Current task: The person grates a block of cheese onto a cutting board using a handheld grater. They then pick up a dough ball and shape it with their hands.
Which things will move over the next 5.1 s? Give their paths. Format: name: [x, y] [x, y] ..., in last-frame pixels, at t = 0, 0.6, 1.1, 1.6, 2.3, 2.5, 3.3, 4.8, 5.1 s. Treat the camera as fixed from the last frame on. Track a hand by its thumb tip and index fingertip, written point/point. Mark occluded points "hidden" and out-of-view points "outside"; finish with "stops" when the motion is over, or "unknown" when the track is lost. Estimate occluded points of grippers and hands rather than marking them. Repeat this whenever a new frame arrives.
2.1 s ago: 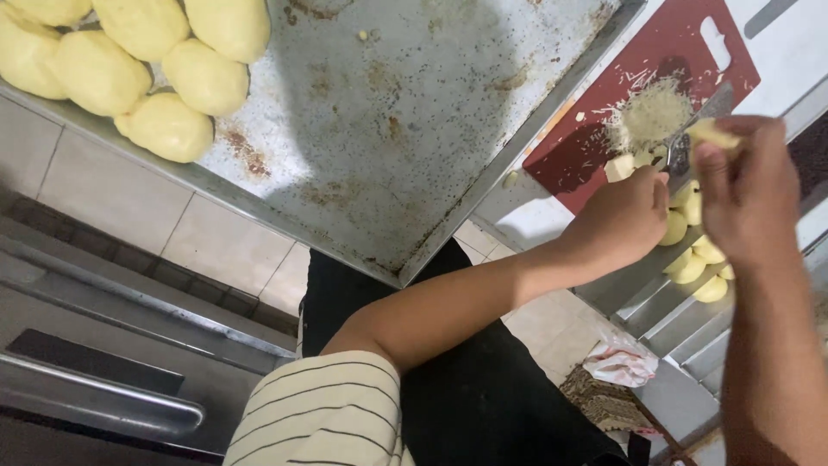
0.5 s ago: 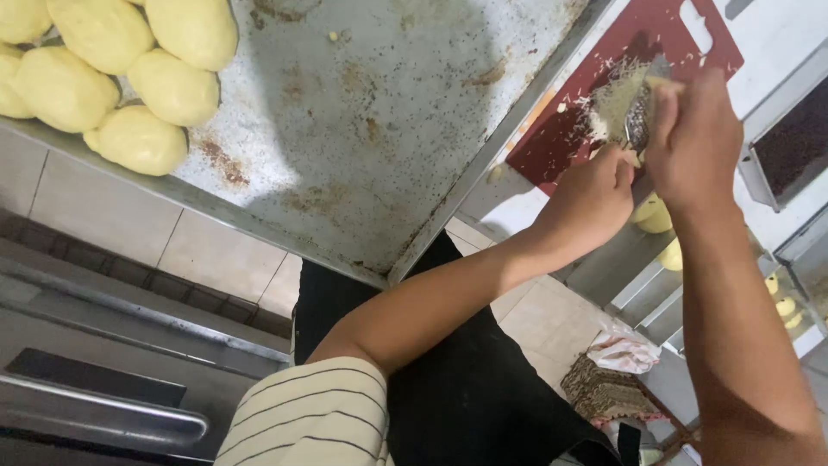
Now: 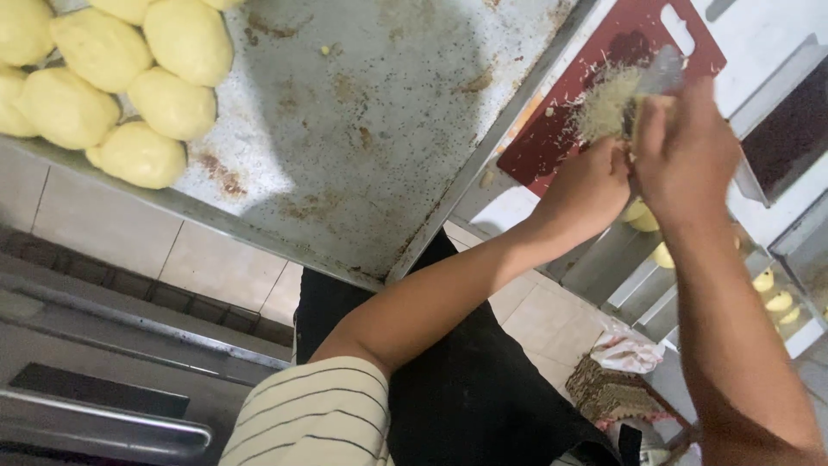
metal handheld grater: [651, 88] [651, 92] [646, 97] [641, 105] [654, 98] [646, 94] [639, 95] [629, 100] [646, 101]
block of cheese: [642, 110] [665, 111] [675, 91] [684, 91] [682, 107] [660, 102] [664, 78] [659, 70] [699, 77]
left hand: [617, 151]/[623, 168] [614, 150]/[622, 171] [605, 159]/[610, 183] [605, 165]/[611, 182] [611, 160]/[620, 179] [613, 157]/[612, 183] [612, 160]/[614, 179] [607, 162]/[610, 179] [610, 157]/[615, 172]
right hand: [656, 102]/[673, 106] [680, 91]/[686, 114] [698, 63]/[709, 87] [670, 82]/[685, 83] [686, 91]/[698, 104] [654, 99]/[673, 116] [661, 73]/[672, 87] [655, 67]/[664, 84] [690, 71]/[702, 92]

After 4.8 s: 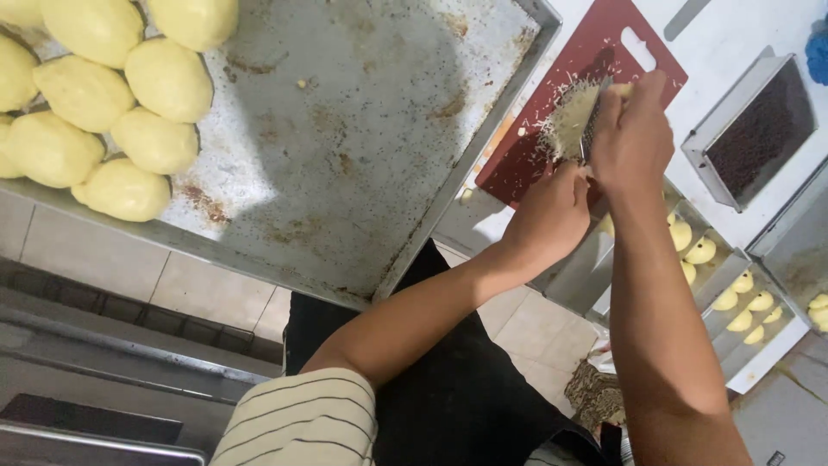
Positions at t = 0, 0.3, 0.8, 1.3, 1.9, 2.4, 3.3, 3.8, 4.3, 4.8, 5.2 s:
metal handheld grater: [595, 119] [610, 120] [604, 131] [608, 125] [628, 118] [609, 139] [625, 146] [598, 137] [622, 128] [614, 139] [606, 139]
block of cheese: [621, 91] [657, 97] [642, 82] hidden hidden hidden [650, 115] [645, 119] [640, 123] [635, 126] [641, 119]
left hand: [578, 178]/[583, 193] [580, 173]/[587, 187] [586, 185]/[586, 201] [586, 182]/[586, 201] [595, 173]/[592, 197] [587, 185]/[592, 205] [593, 193]/[602, 204] [584, 189]/[595, 198] [593, 187]/[596, 205] [585, 191]/[594, 199] [589, 197]/[591, 216]
right hand: [617, 88]/[627, 103] [648, 92]/[661, 110] [637, 80]/[648, 90] [630, 110]/[633, 127] [639, 129]/[648, 126] [649, 86]/[653, 97] [677, 89]/[683, 90] [622, 109]/[631, 109] [634, 129]/[646, 128] [662, 101]/[665, 101] [642, 95]/[651, 95]

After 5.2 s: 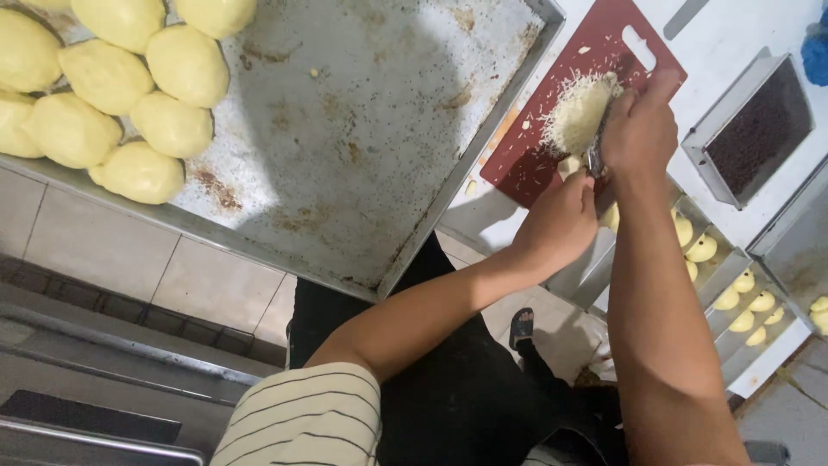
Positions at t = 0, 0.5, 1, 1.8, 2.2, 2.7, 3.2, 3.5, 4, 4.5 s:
metal handheld grater: [600, 133] [614, 128] [616, 120] [616, 120] [618, 133] [601, 132] [625, 121] [604, 134] [616, 117] [617, 120]
block of cheese: [633, 114] [640, 104] hidden hidden hidden hidden hidden hidden hidden [644, 130]
left hand: [585, 189]/[588, 208] [592, 192]/[597, 211] [590, 172]/[594, 196] [590, 182]/[593, 201] [587, 184]/[596, 180] [581, 181]/[588, 184] [598, 172]/[602, 187] [589, 189]/[595, 192] [591, 186]/[589, 203] [587, 175]/[598, 178]
right hand: [635, 92]/[644, 92] [631, 115]/[642, 122] [630, 134]/[640, 135] [631, 111]/[644, 115] [664, 89]/[671, 102] [631, 76]/[648, 83] [644, 109]/[650, 116] [639, 82]/[652, 90] [633, 96]/[639, 115] [690, 86]/[682, 104]

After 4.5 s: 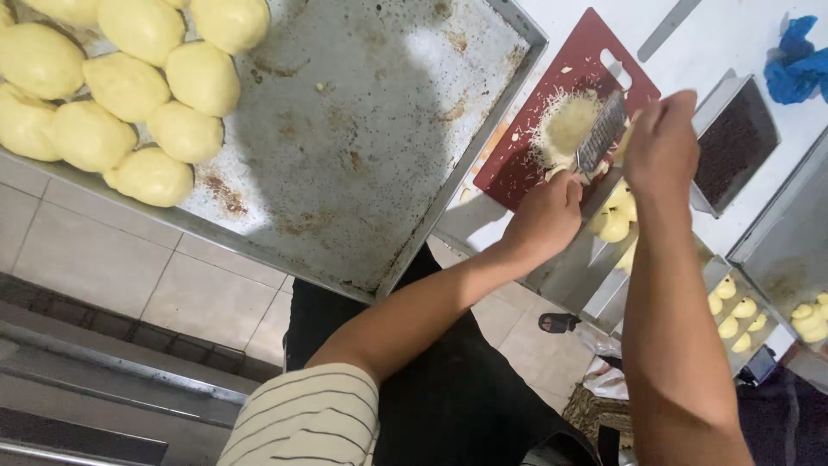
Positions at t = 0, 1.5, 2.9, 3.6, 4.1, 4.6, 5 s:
metal handheld grater: [600, 133] [588, 162] [581, 142] [562, 115] [557, 113] [566, 116] [589, 138]
block of cheese: [625, 142] [623, 120] [600, 138] [612, 106] [609, 96] stops
small cheese crumb: hidden [622, 9] [622, 9] [622, 9] [620, 2] [619, 104] [593, 145]
left hand: [574, 183]/[584, 187] [571, 198]/[570, 213] [551, 189]/[550, 206] [523, 160]/[525, 188] [526, 155]/[519, 189] [531, 154]/[527, 183] [546, 185]/[545, 206]
right hand: [664, 103]/[658, 119] [614, 122]/[628, 129] [577, 150]/[587, 149] [595, 116]/[607, 99] [619, 12]/outside [613, 119]/[611, 108] [589, 154]/[586, 145]

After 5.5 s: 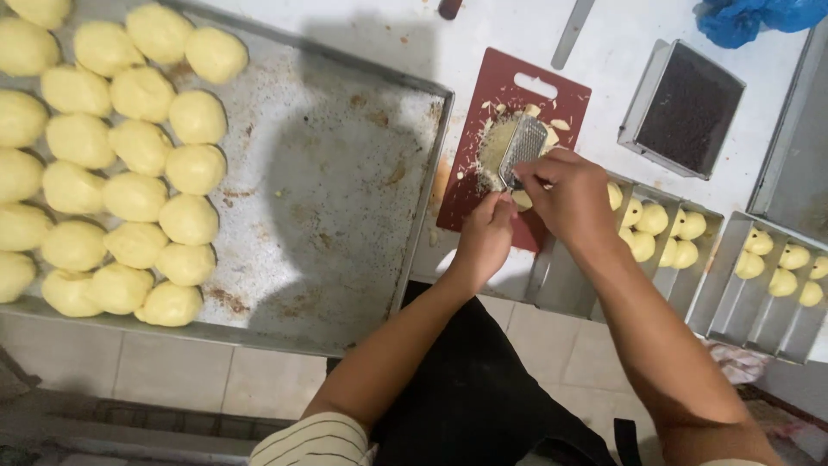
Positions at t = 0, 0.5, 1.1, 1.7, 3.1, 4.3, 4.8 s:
metal handheld grater: [523, 153] [527, 158] [518, 160] [523, 162] [522, 156] [507, 169] [486, 171]
left hand: [503, 202]/[513, 220] [507, 207]/[516, 224] [505, 213]/[516, 225] [508, 213]/[521, 228] [508, 206]/[520, 222] [490, 214]/[499, 232] [468, 217]/[477, 238]
right hand: [526, 178]/[518, 176] [545, 162]/[536, 152] [552, 154]/[545, 143] [548, 157]/[540, 150] [541, 159]/[539, 146] [524, 159]/[524, 149] [579, 118]/[583, 103]

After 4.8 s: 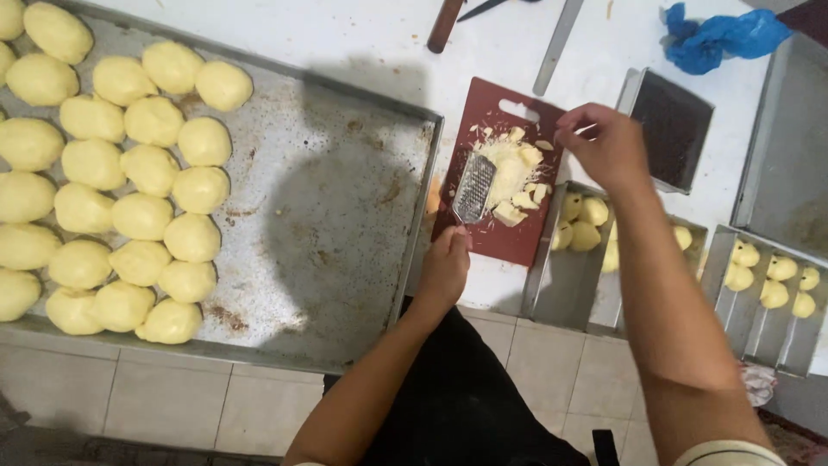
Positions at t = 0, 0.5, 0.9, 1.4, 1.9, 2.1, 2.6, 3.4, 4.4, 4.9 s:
metal handheld grater: [474, 188] [463, 180] [468, 178] [464, 173] [467, 200] [469, 187] [481, 179] [496, 172] stops
cheese chunk: [530, 155] [530, 155] [530, 155] [530, 155] [521, 154] [539, 145] [525, 159] [500, 186] [518, 165] [519, 171]
left hand: [459, 232]/[469, 252] [447, 223]/[456, 247] [449, 218]/[459, 239] [445, 216]/[449, 235] [450, 240]/[454, 259] [449, 223]/[450, 246] [462, 216]/[460, 234] [481, 214]/[489, 232] [486, 223]/[496, 238] [488, 223]/[498, 239]
right hand: [557, 137]/[560, 122] [528, 167]/[535, 155] [529, 162]/[540, 148] [631, 158]/[629, 148] [522, 158]/[525, 146] [532, 157]/[548, 166] [531, 203]/[544, 176] [501, 193]/[503, 185] [523, 168]/[525, 163] [517, 180]/[522, 167]

